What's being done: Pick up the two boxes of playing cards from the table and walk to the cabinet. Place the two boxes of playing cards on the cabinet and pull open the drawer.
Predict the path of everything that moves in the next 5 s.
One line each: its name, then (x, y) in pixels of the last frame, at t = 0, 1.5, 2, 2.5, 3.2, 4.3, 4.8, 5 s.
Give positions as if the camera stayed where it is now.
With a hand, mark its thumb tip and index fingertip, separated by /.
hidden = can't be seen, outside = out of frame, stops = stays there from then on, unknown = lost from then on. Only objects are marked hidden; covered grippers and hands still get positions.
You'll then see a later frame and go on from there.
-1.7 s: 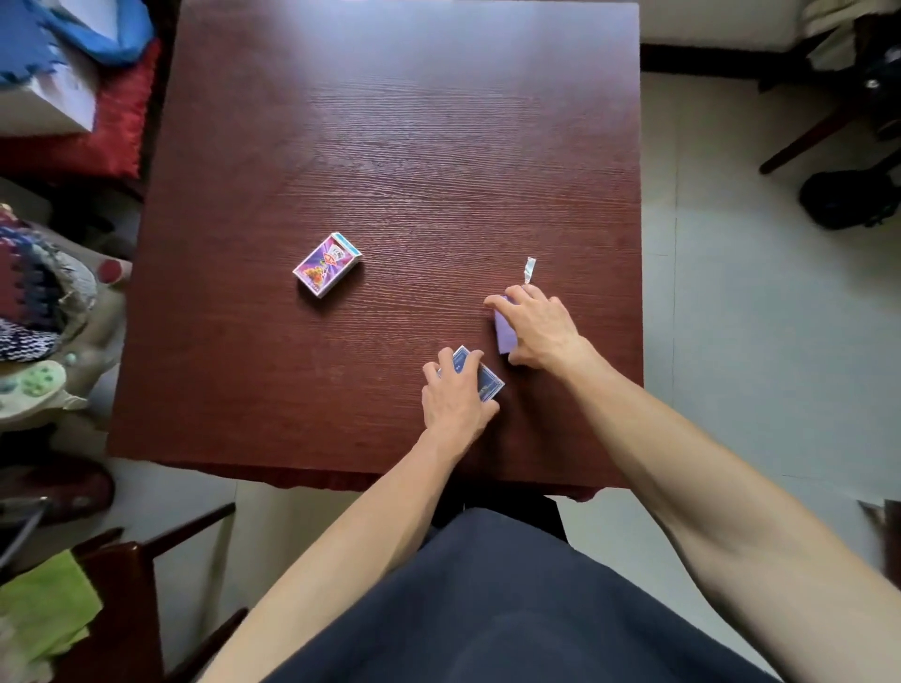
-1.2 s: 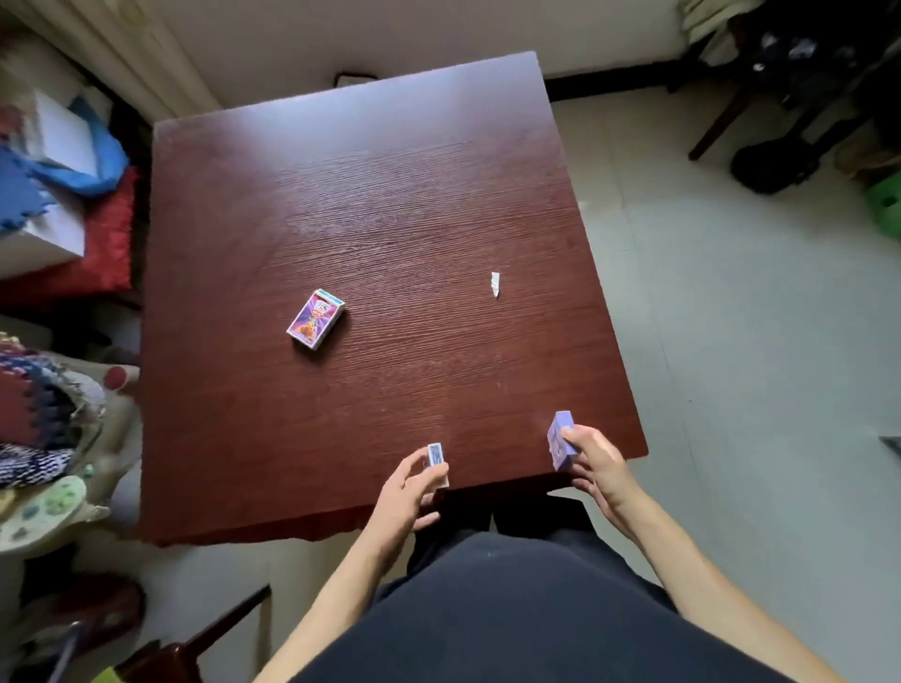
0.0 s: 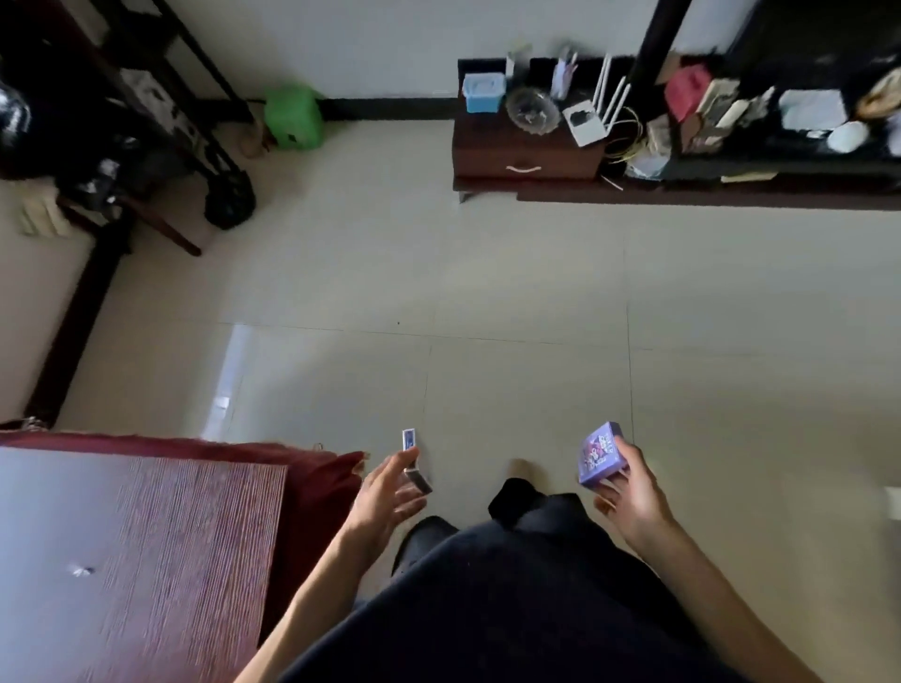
dark blue playing card box: (414, 460) (520, 148) (486, 105) (476, 24) (497, 35) (470, 133) stops
lavender playing card box: (601, 453) (643, 164) (607, 92) (586, 48) (554, 16) (493, 128) stops
left hand: (417, 459)/(424, 463) (525, 114)/(524, 147) (487, 71)/(490, 107) outside/(477, 20) (503, 8)/(487, 32) (475, 135)/(467, 116) (479, 136)/(468, 118) (470, 117)/(461, 119)
right hand: (609, 445)/(590, 453) (661, 133)/(639, 165) (620, 52)/(607, 95) (595, 19)/(585, 45) (553, 4)/(552, 13) (495, 131)/(495, 127) (493, 134)/(494, 129) (498, 128)/(498, 129)

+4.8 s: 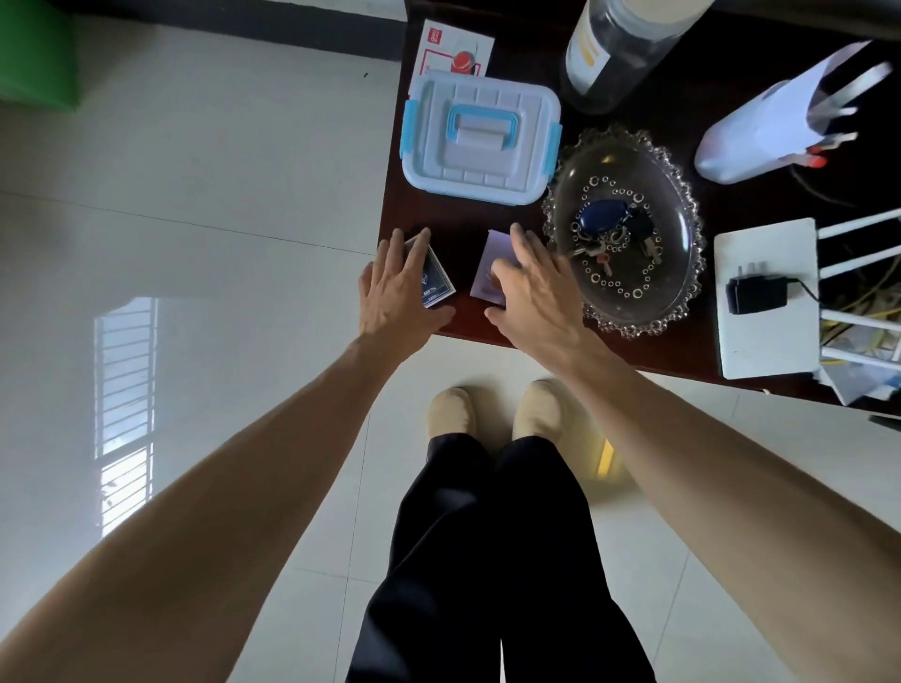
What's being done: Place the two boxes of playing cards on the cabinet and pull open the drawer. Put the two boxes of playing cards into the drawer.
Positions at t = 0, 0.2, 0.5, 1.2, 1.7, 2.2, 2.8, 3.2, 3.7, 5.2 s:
dark wooden drawer: (562, 360) (562, 360) (562, 360) (565, 356) (567, 382) (561, 393) (550, 413) (540, 450) (527, 489) (524, 488)
left hand: (450, 310)/(420, 232) (419, 299)/(392, 280) (463, 361)/(461, 365) (491, 346)/(488, 339) (477, 368)/(480, 376) (472, 381)/(471, 390) (465, 409)/(465, 412) (458, 453)/(458, 455) (450, 498)/(443, 498) (455, 282)/(402, 250)
right hand: (492, 312)/(499, 280) (507, 352)/(507, 340) (565, 418)/(570, 401) (553, 391)/(564, 361) (540, 427)/(555, 392) (639, 406)/(612, 424) (644, 433)/(629, 451) (630, 475)/(618, 494) (616, 517)/(604, 540) (505, 299)/(486, 258)

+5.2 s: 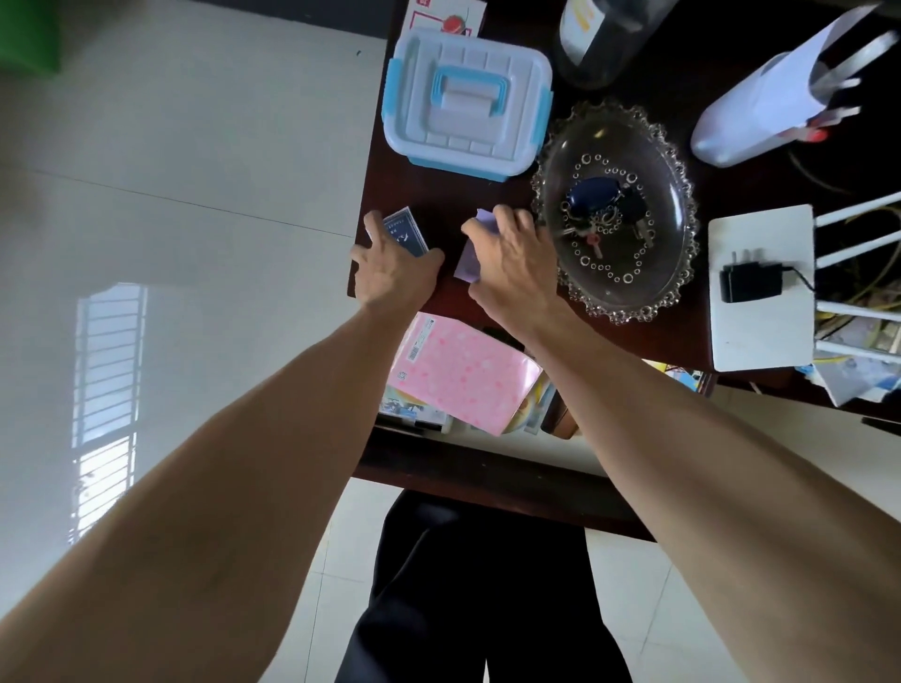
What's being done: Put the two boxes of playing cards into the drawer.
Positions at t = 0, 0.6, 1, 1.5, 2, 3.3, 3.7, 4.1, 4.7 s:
dark blue playing card box: (401, 238) (418, 364) (489, 424) (511, 425) (525, 416) (566, 449) (621, 467) (633, 468) (636, 470)
lavender playing card box: (480, 248) (538, 411) (612, 458) (635, 435) (643, 435) stops
left hand: (439, 258)/(385, 223) (452, 394)/(414, 336) (513, 451)/(489, 390) (531, 451)/(509, 391) (540, 443)/(524, 383) (541, 481)/(543, 413) (492, 494)/(476, 469) (497, 504)/(474, 474) (494, 504)/(472, 476)
right hand: (490, 277)/(472, 233) (526, 440)/(546, 394) (587, 465)/(617, 466) (609, 438)/(625, 443) (627, 436)/(655, 439) (536, 461)/(578, 433) (585, 471)/(605, 483) (602, 474)/(619, 481) (609, 474)/(627, 475)

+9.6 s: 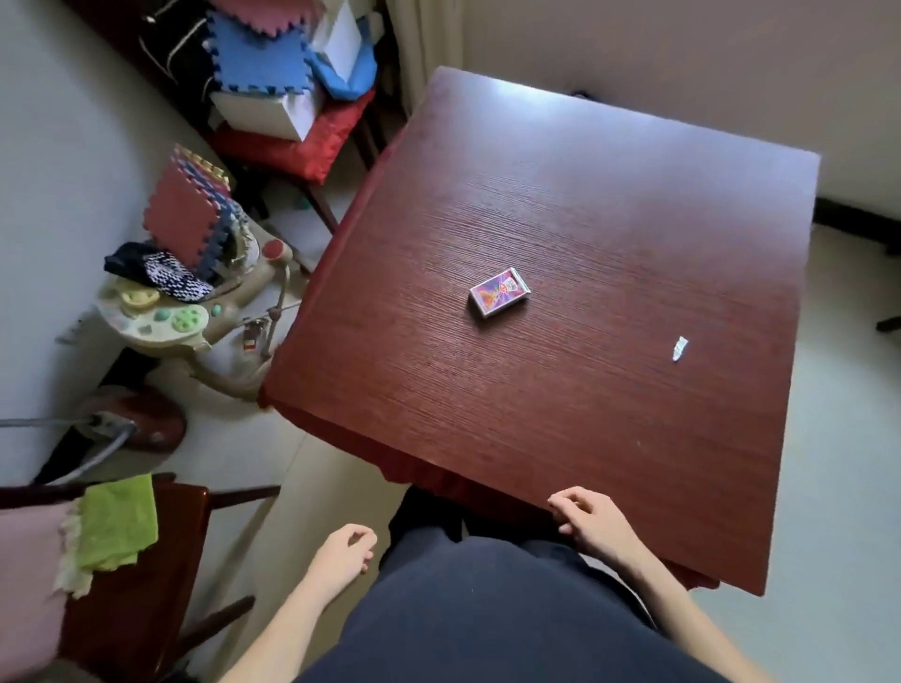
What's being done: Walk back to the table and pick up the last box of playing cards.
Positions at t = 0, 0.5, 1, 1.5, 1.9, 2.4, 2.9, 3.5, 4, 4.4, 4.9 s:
colorful pink and purple playing card box: (498, 293) (498, 293) (499, 300) (474, 390) (473, 405) (485, 420) (495, 428) (521, 431) (532, 425) (531, 416) (512, 434)
left hand: (370, 545)/(374, 549) (478, 330)/(460, 305) (495, 317)/(481, 293) (456, 386)/(471, 403) (455, 400)/(480, 418) (465, 412)/(493, 430) (480, 420)/(499, 436) (509, 429)/(525, 441) (520, 417)/(541, 434) (521, 410)/(540, 428) (485, 420)/(505, 449)
right hand: (552, 506)/(549, 516) (549, 468)/(541, 473) (558, 453)/(551, 458) (534, 393)/(530, 381) (513, 394)/(507, 381) (523, 408)/(518, 397) (536, 420)/(523, 407) (527, 434)/(543, 407) (564, 401)/(559, 394) (537, 420)/(551, 387) (487, 456)/(526, 404)

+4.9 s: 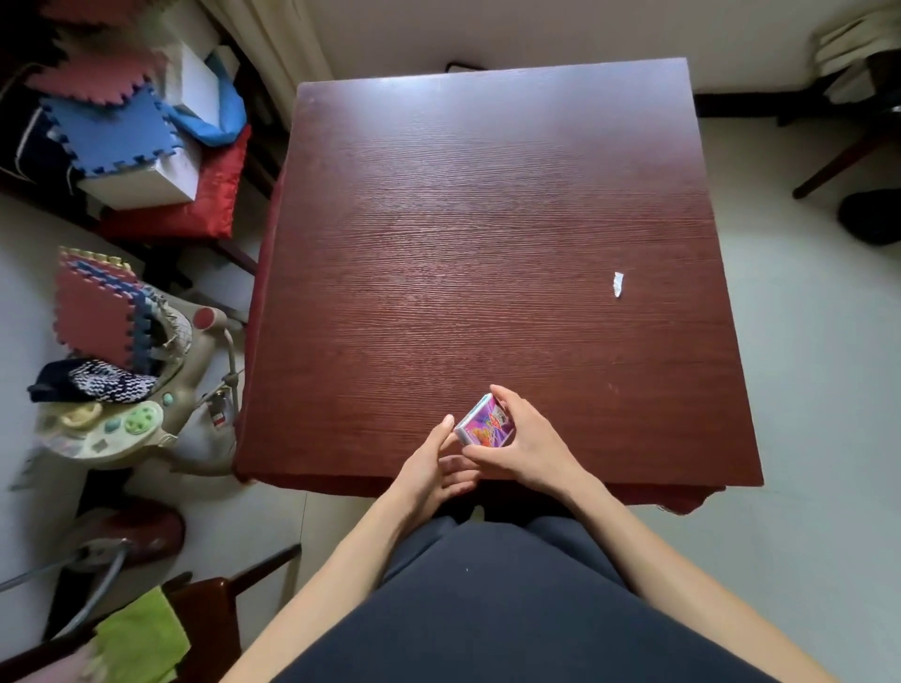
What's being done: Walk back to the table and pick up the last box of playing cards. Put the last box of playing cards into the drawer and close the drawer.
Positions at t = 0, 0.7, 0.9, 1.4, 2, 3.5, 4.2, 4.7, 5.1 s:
colorful pink and purple playing card box: (484, 424) (625, 651) outside outside outside outside outside outside outside
left hand: (454, 421)/(483, 441) (421, 519)/(413, 532) (523, 542)/(514, 553) (715, 654)/(705, 656) (871, 679)/outside outside outside outside outside
right hand: (465, 456)/(488, 390) (635, 645)/(629, 624) outside outside outside outside outside outside outside

